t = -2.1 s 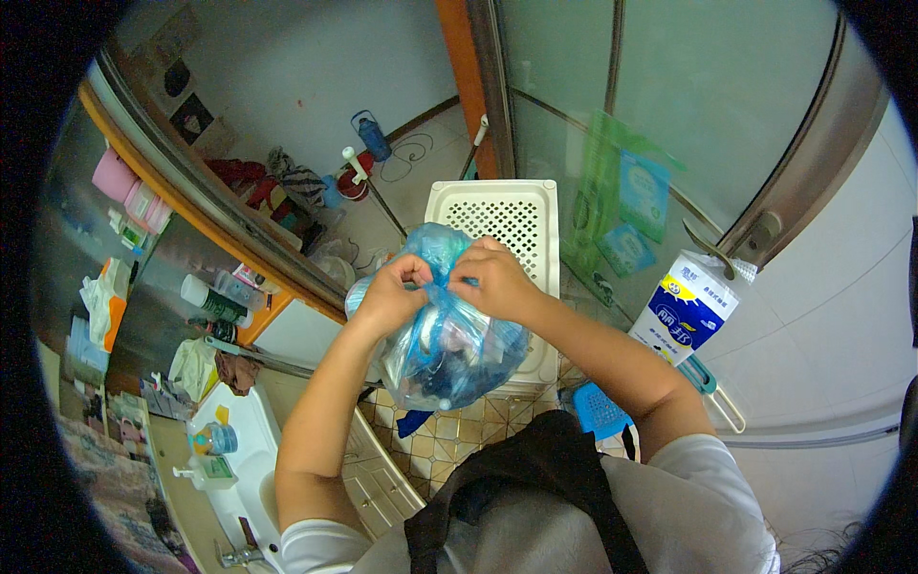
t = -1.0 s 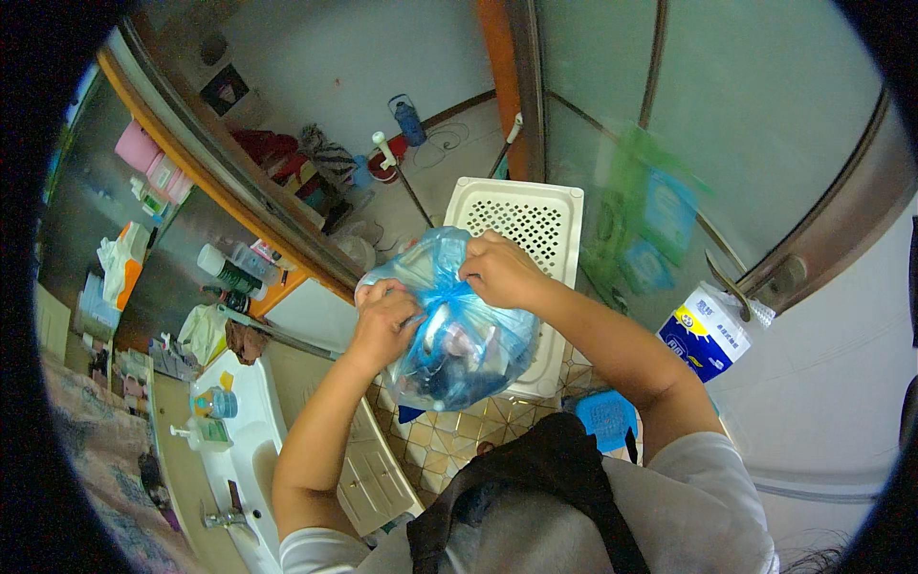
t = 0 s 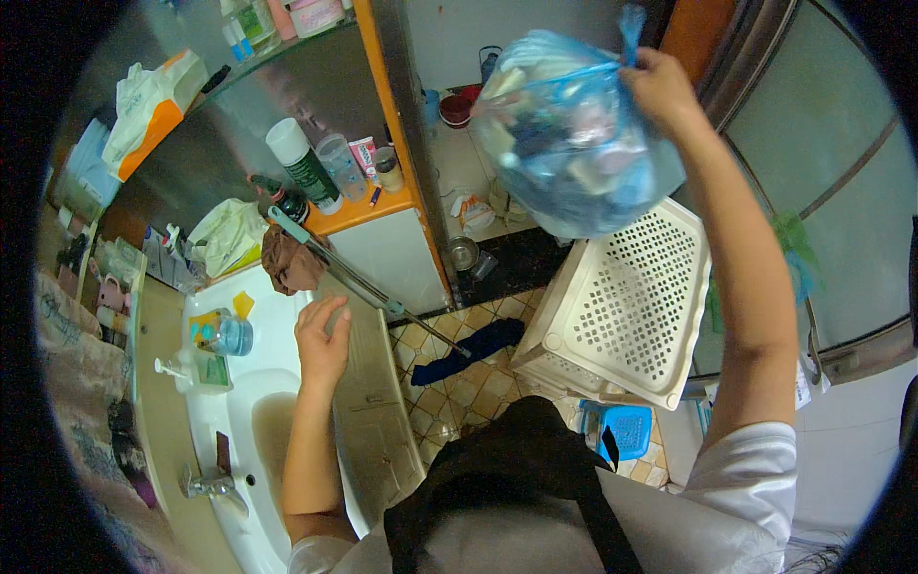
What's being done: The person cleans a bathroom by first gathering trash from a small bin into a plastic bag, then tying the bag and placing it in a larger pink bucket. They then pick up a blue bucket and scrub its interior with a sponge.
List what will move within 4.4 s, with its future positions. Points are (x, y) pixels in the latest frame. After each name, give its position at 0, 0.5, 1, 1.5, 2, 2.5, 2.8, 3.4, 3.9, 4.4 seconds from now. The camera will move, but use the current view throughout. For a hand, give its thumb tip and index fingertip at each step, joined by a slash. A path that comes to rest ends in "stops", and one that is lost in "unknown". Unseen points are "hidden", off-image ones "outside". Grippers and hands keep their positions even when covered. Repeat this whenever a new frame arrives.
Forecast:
full blue trash bag: (574, 136) (498, 264) (527, 264) (528, 237) stops
cream vanity drawer: (393, 450) (393, 450) (393, 450) (393, 450) (393, 450) (400, 452) (409, 451) (416, 445) (419, 446) (418, 453)
empty blue bin liner: hidden hidden hidden hidden hidden hidden (410, 465) (413, 467) (424, 499) (533, 546)
left hand: (344, 316)/(342, 303) (321, 381)/(314, 364) (336, 382)/(329, 364) (387, 441)/(380, 424) (380, 569)/(360, 568) (378, 570)/outside (389, 572)/outside (421, 472)/(415, 478) (441, 529)/(435, 530) (539, 560)/(544, 561)
right hand: (620, 72)/(619, 62) (511, 232)/(520, 230) (536, 228)/(542, 229) (500, 262)/(508, 265) (435, 445)/(437, 435) (413, 451)/(413, 442) (428, 449)/(424, 438) (431, 449)/(430, 438) (431, 449)/(430, 436) (423, 455)/(427, 442)

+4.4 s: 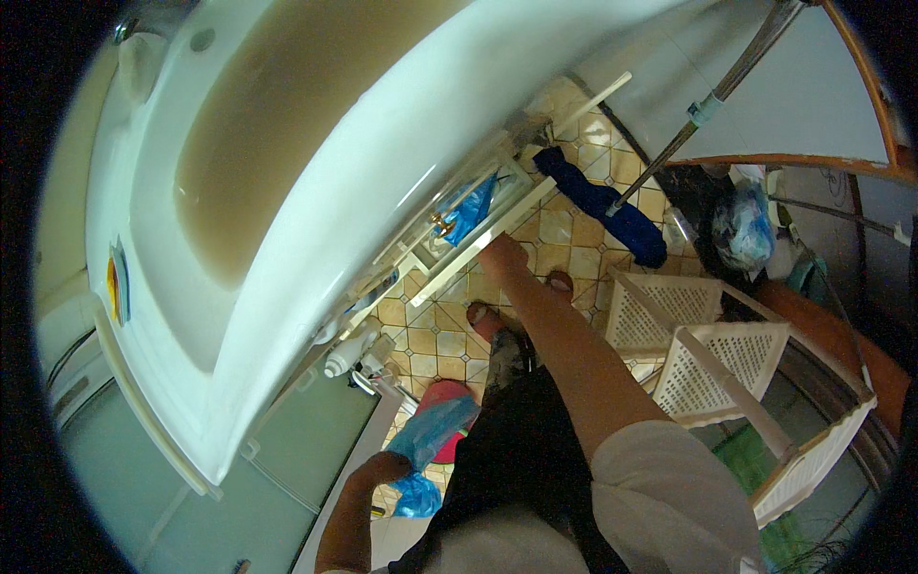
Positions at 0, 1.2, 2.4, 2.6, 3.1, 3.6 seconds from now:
cream vanity drawer: (479, 241) (454, 196) stops
empty blue bin liner: (422, 448) (349, 452) (361, 561) (372, 561) (385, 567) outside
left hand: (409, 468)/(409, 468) (360, 530)/(337, 503) outside/(423, 570) outside/(426, 563) outside outside
right hand: (474, 242)/(493, 232) (349, 420)/(340, 401) outside outside outside outside

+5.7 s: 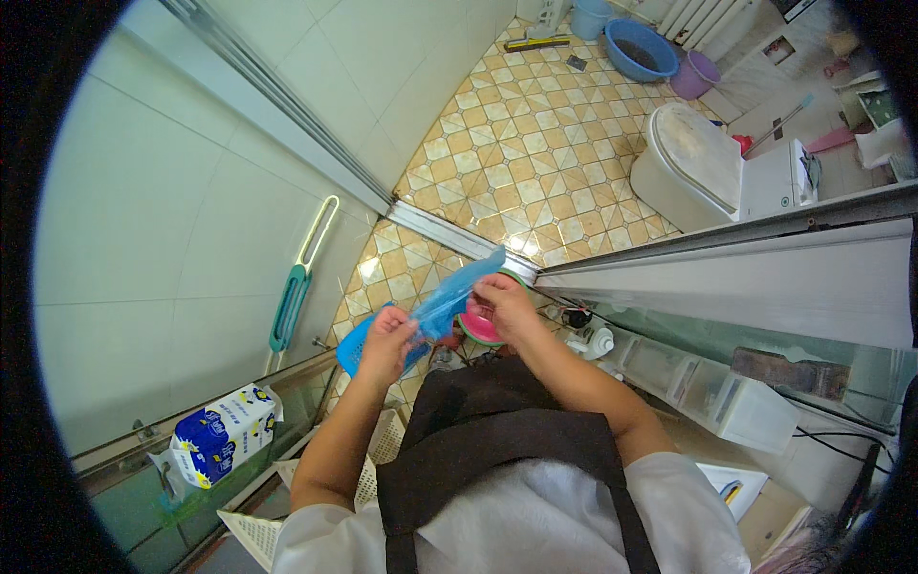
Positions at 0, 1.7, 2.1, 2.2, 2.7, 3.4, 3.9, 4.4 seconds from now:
empty blue bin liner: (448, 298) (416, 254) (424, 236) (449, 300) (386, 335) (385, 332) (396, 324) (410, 328)
green bin rim ring: (488, 319) (488, 319) (488, 319) (488, 319) (488, 319) (488, 317) (466, 294) (423, 273)
left hand: (416, 325)/(408, 323) (313, 254)/(324, 253) (368, 265)/(372, 267) (382, 309)/(385, 312) (314, 331)/(329, 327) (341, 344)/(350, 348) (368, 339)/(375, 341) (377, 344)/(385, 345)
right hand: (477, 285)/(476, 286) (519, 219)/(511, 222) (506, 257)/(503, 252) (513, 303)/(510, 301) (501, 337)/(503, 338) (518, 332)/(525, 337) (479, 315)/(482, 320) (456, 349)/(459, 324)

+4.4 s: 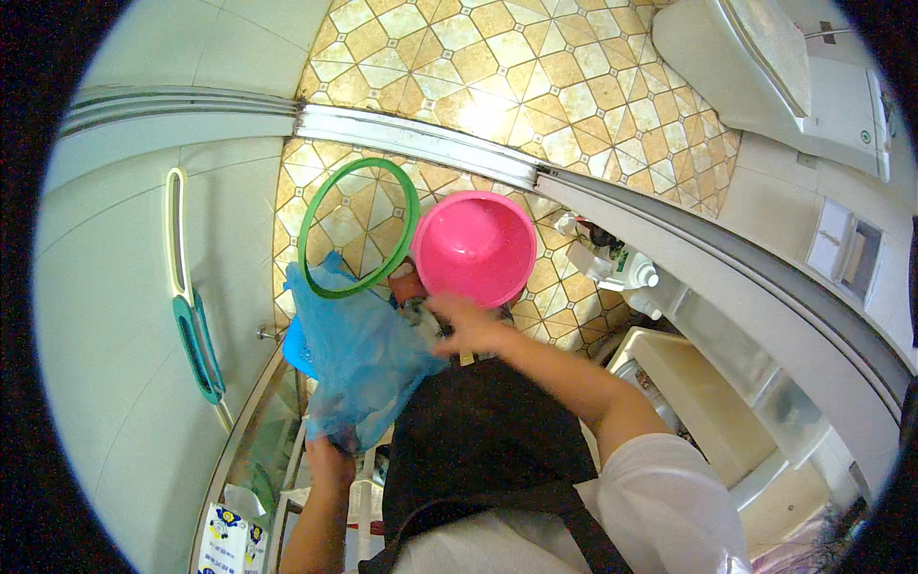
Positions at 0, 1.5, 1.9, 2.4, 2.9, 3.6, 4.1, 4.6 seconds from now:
empty blue bin liner: (361, 356) (465, 291) (484, 309) (481, 274) (473, 254) (476, 260) (481, 258) (473, 254)
left hand: (320, 413)/(333, 402) (393, 375)/(404, 365) (427, 371)/(432, 371) (420, 287)/(412, 278) (411, 272)/(409, 270) (408, 286)/(419, 286) (411, 270)/(418, 271) (468, 333)/(463, 312)
right hand: (442, 345)/(438, 300) (557, 316)/(548, 293) (555, 346)/(551, 332) (524, 204)/(526, 195) (505, 191)/(508, 180) (500, 195)/(506, 203) (506, 199)/(513, 204) (519, 286)/(510, 270)

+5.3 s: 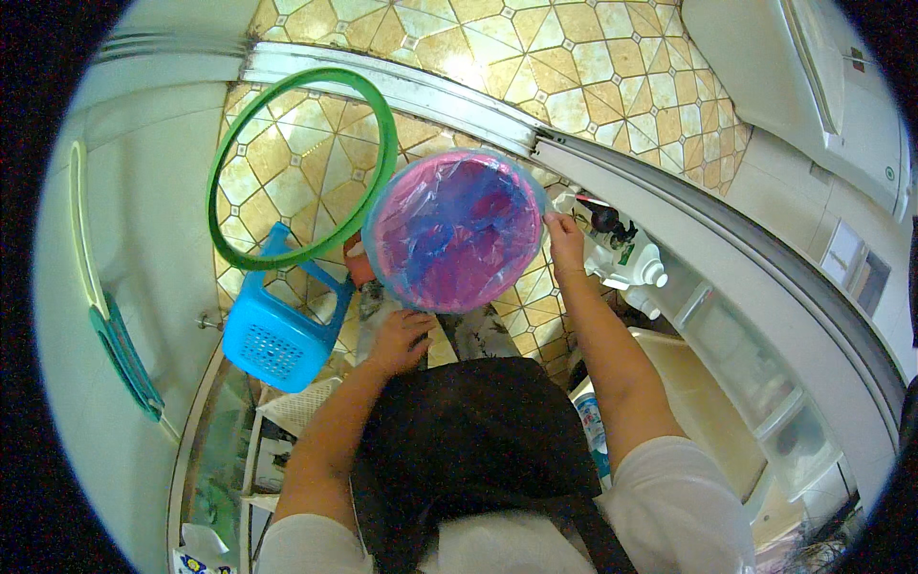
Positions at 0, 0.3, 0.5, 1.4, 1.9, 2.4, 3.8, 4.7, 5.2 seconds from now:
empty blue bin liner: (456, 231) (454, 224) (454, 224) (535, 247) (535, 247) (559, 256) stops
pink waste bin: (456, 231) (456, 231) (456, 231) (526, 238) (528, 237) (536, 227) stops
green bin rim ring: (303, 169) (304, 160) (347, 177) (534, 245) (534, 246) (555, 252) stops
dark red scouring pad: hidden hidden hidden hidden hidden hidden (655, 537) (770, 512) (750, 201)
left hand: (424, 340)/(426, 321) (266, 274)/(254, 252) (281, 297)/(280, 262) (476, 254)/(462, 223) (448, 285)/(421, 247) (223, 440)/(200, 393) (571, 558)/(589, 537) (279, 494)/(256, 459) (290, 347)/(285, 325)
right hand: (546, 221)/(545, 221) (526, 230)/(530, 220) (528, 227)/(529, 219) (581, 266)/(589, 261) (575, 284)/(601, 275) (589, 412)/(590, 395) (634, 529)/(637, 529) (768, 538)/(778, 525) (816, 247)/(814, 230)

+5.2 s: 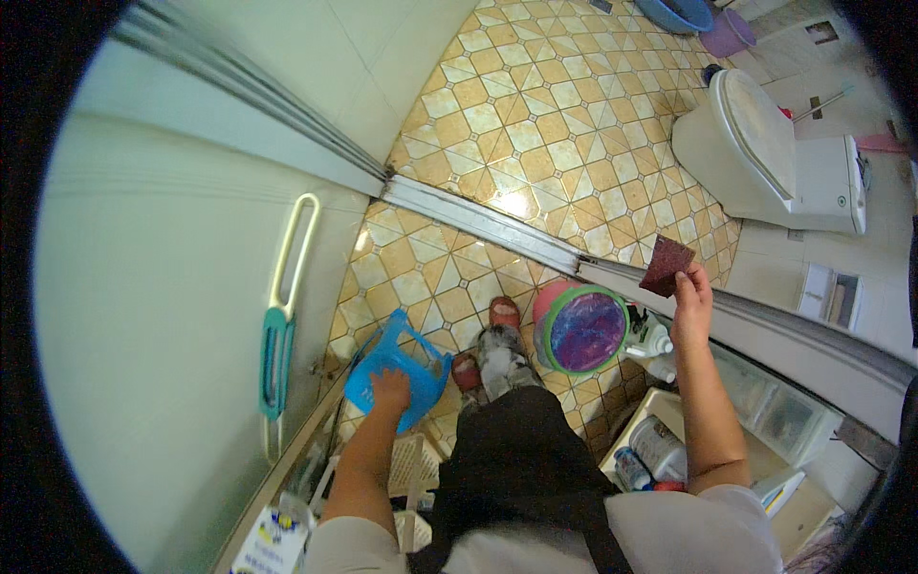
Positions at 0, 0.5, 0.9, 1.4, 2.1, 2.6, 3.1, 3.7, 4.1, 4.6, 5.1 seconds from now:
dark red scouring pad: (666, 267) (651, 258) (647, 216) (646, 223) (666, 166) (680, 113) (667, 77) (672, 61) stops
blue plastic stool: (397, 376) (401, 367) (454, 188) (550, 64) (583, 77) (562, 77) stops
left hand: (406, 393)/(402, 379) (401, 374)/(401, 358) (449, 236)/(443, 203) (574, 30)/(549, 21) (589, 36)/(568, 34) (553, 4)/(543, 20) outside outside outside outside outside
right hand: (679, 274)/(678, 267) (646, 235)/(645, 232) (682, 183)/(682, 180) (688, 179)/(690, 180) (701, 104)/(701, 103) (721, 55)/(719, 56) (709, 43)/(707, 49) outside outside (725, 53)/(725, 62) (722, 79)/(725, 85)

